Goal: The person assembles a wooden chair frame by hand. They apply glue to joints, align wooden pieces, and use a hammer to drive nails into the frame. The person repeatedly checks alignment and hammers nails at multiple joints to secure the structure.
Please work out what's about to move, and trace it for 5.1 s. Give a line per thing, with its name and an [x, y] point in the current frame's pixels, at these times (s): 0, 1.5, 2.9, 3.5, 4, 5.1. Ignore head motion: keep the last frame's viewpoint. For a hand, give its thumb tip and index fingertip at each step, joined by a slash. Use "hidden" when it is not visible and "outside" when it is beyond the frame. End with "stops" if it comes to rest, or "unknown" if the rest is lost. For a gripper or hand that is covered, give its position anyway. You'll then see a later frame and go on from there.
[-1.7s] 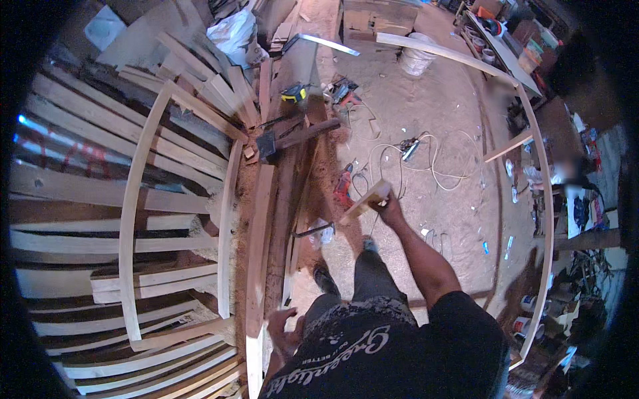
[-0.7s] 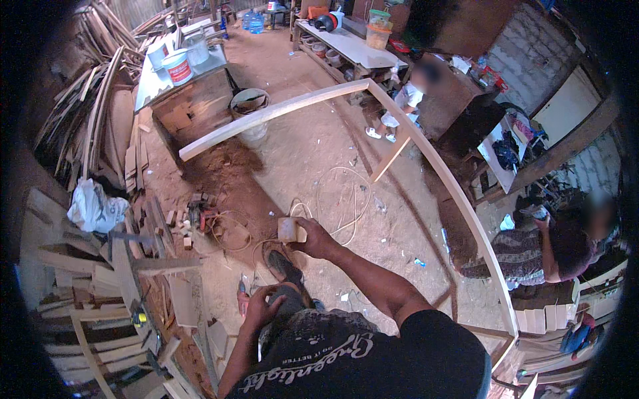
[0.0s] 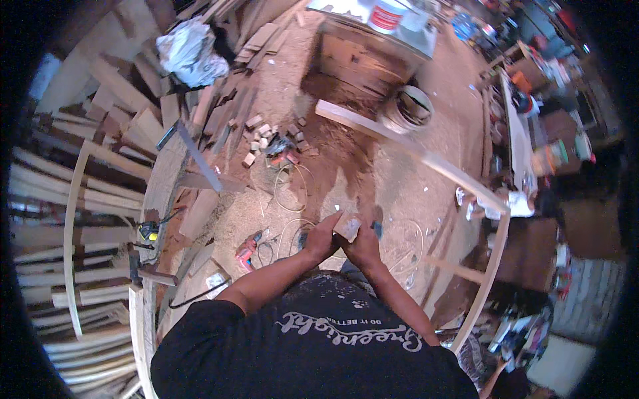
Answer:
short wooden piece: [347, 226] [330, 132] [323, 133] [327, 133] [328, 129] [327, 127]
large wooden frame: [419, 155] [398, 147] [397, 146] [396, 143] [396, 141] [391, 138]
left hand: [345, 235]/[341, 211] [334, 128]/[323, 117] [325, 128]/[318, 120] stops
right hand: [338, 236]/[352, 217] [386, 134]/[377, 121] [386, 134]/[378, 123] [381, 134]/[372, 121] [384, 136]/[375, 125] [378, 136]/[371, 122]

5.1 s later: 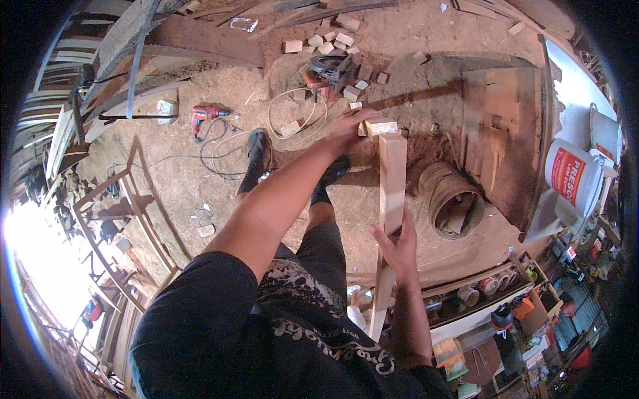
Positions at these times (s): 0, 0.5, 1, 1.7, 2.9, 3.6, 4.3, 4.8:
short wooden piece: [378, 128] [383, 128] [384, 126] [382, 121] [360, 114] stops
large wooden frame: [390, 229] [393, 223] [392, 220] [393, 217] [386, 249] stops
left hand: [372, 135]/[378, 115] [373, 139]/[384, 117] [377, 133]/[385, 115] [371, 136]/[377, 111] [250, 190]/[243, 180] [191, 219]/[191, 219] [200, 173]/[201, 171] [236, 167]/[231, 160]
right hand: [375, 226]/[396, 206] [381, 217]/[398, 195] [380, 215]/[398, 193] [376, 212]/[400, 190] [456, 176]/[461, 163] [188, 235]/[202, 232] [496, 266]/[500, 259] [584, 193]/[586, 191]

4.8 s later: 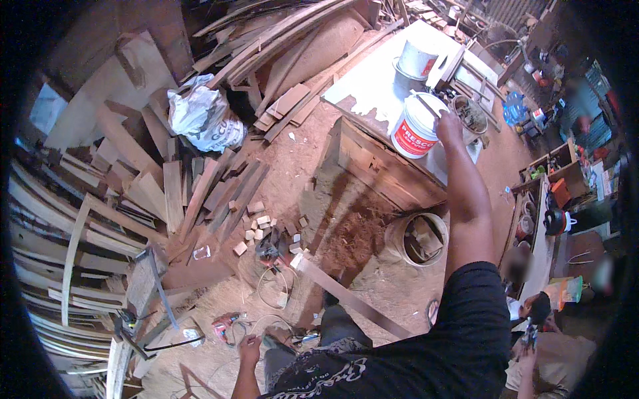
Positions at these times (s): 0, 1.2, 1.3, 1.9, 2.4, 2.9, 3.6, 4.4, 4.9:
thin wooden glue stick: [427, 106] [447, 132] [439, 126] [430, 128] [430, 129] [476, 189] [451, 241] [267, 352] [321, 246]
white plastic bucket lid: [427, 110] [433, 81] [428, 74] [416, 82] [424, 91] [434, 111] stops
left hand: [260, 337]/[255, 336] [432, 102]/[428, 95] [425, 97]/[420, 89] [410, 105]/[408, 98] [417, 112]/[416, 106] [433, 131]/[434, 123] [400, 157]/[406, 136] outside/[262, 397] [257, 354]/[260, 360]
right hand: [440, 118]/[441, 113] [457, 139]/[452, 133] [441, 125]/[436, 123] [438, 129]/[431, 127] [435, 134]/[432, 131] [480, 194]/[475, 188] [456, 242]/[452, 236] [263, 352]/[260, 343] [325, 250]/[321, 242]

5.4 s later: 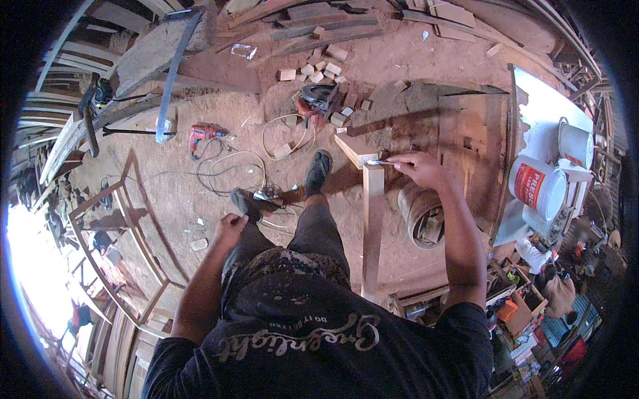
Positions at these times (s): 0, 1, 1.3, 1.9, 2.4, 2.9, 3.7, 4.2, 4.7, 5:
thin wooden glue stick: [389, 163] [389, 158] [401, 169] [170, 205] [109, 218] [92, 228] [78, 216] [81, 214] [79, 216] [75, 218]
left hand: [247, 216]/[241, 225] [240, 222]/[238, 230] [228, 228]/[225, 234] [203, 229]/[208, 234] [175, 252]/[183, 260] [118, 261]/[126, 266] [99, 259]/[88, 254] stops
right hand: [396, 166]/[390, 160] [397, 162]/[390, 158] [409, 169]/[406, 166] [169, 213]/[169, 198] [99, 216]/[101, 213] [84, 227]/[86, 218] [79, 220]/[78, 213] [84, 219]/[81, 214] [81, 221]/[81, 215] [79, 224]/[76, 218]

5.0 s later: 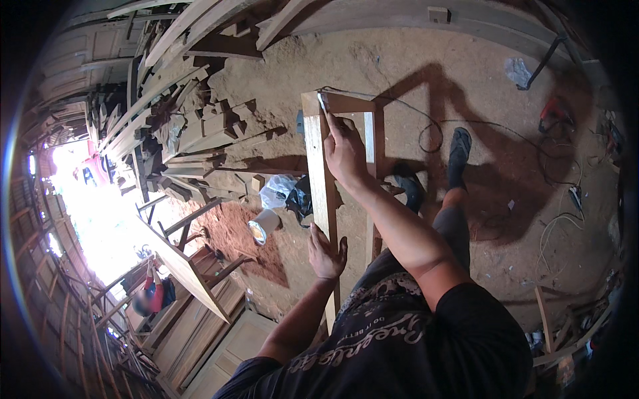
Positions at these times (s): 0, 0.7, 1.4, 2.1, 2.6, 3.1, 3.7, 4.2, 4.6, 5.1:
thin wooden glue stick: [326, 112] [335, 111] [326, 110] [327, 113] [334, 116] [391, 155] [573, 259] [617, 257] hidden hidden
left hand: [345, 240]/[313, 224] [343, 239]/[314, 226] [344, 239]/[317, 227] [343, 238]/[313, 225] [340, 237]/[311, 222] [336, 232]/[309, 213] [523, 168]/[515, 162] [581, 174]/[559, 154] unknown
right hand: [333, 134]/[332, 112] [340, 132]/[336, 115] [329, 133]/[332, 107] [335, 136]/[332, 113] [335, 122]/[335, 111] [396, 166]/[389, 153] [581, 252]/[579, 238] [618, 259]/[618, 249] unknown

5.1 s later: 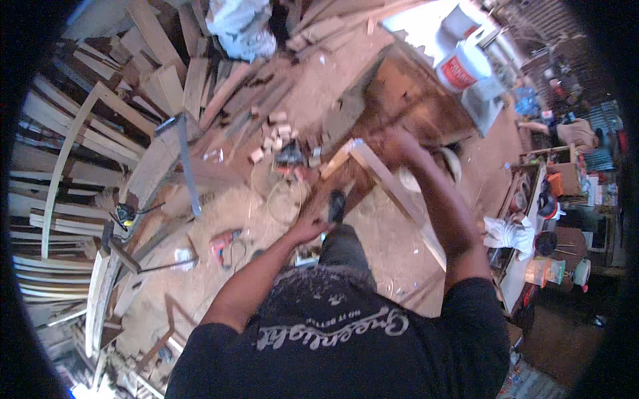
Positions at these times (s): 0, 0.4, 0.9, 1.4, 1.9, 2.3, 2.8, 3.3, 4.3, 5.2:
thin wooden glue stick: [364, 201] [368, 145] [366, 136] [362, 147] [369, 143] [382, 146] [474, 50] hidden hidden hidden
long pale wooden plank: [96, 288] [96, 288] [96, 288] [96, 288] [96, 288] [96, 288] [96, 288] [96, 288] [96, 288] [92, 268]
left hand: [336, 228]/[325, 223] [381, 170]/[369, 171] [381, 176]/[368, 175] [383, 171]/[371, 177] [380, 180]/[366, 182] [370, 182]/[360, 185] [334, 219]/[318, 217] [282, 285]/[281, 290] [224, 343]/[242, 346] [173, 339]/[182, 339]
right hand: [374, 150]/[365, 144] [379, 144]/[378, 143] [378, 126]/[369, 130] [371, 139]/[363, 143] [379, 141]/[368, 143] [395, 146]/[386, 145] [480, 54]/[480, 53] [432, 41]/[435, 41] [141, 305]/[147, 299] [121, 229]/[108, 221]

